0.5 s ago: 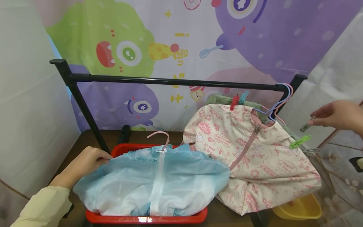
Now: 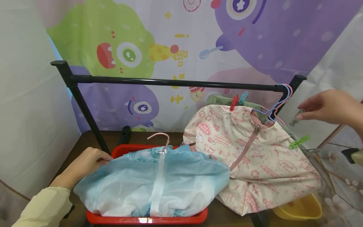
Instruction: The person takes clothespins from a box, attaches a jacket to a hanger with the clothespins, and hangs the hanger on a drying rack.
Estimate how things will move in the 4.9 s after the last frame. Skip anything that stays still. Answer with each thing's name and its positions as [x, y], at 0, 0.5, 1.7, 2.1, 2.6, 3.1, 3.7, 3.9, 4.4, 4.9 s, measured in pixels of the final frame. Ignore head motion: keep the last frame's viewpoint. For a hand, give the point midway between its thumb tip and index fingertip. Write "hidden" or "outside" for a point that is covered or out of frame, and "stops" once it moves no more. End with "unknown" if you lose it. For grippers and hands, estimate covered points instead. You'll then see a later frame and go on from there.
gray clothespin: [296, 119] [268, 117] [212, 125] [195, 127] [164, 143] [134, 149] stops
right hand: [292, 114] [263, 111] [212, 121] [197, 123] [164, 139] [135, 144] [132, 142] [131, 143] [130, 139] [139, 141]

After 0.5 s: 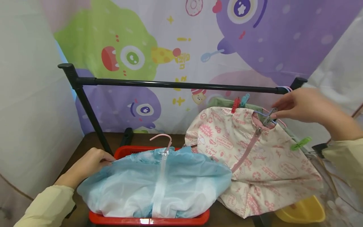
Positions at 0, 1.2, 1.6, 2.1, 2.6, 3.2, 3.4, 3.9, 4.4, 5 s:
gray clothespin: [269, 119] [214, 126] [197, 128] [167, 144] [137, 150] stops
right hand: [265, 113] [214, 122] [199, 124] [167, 140] [138, 145] [135, 143] [134, 144] [132, 140] [141, 142] [158, 146]

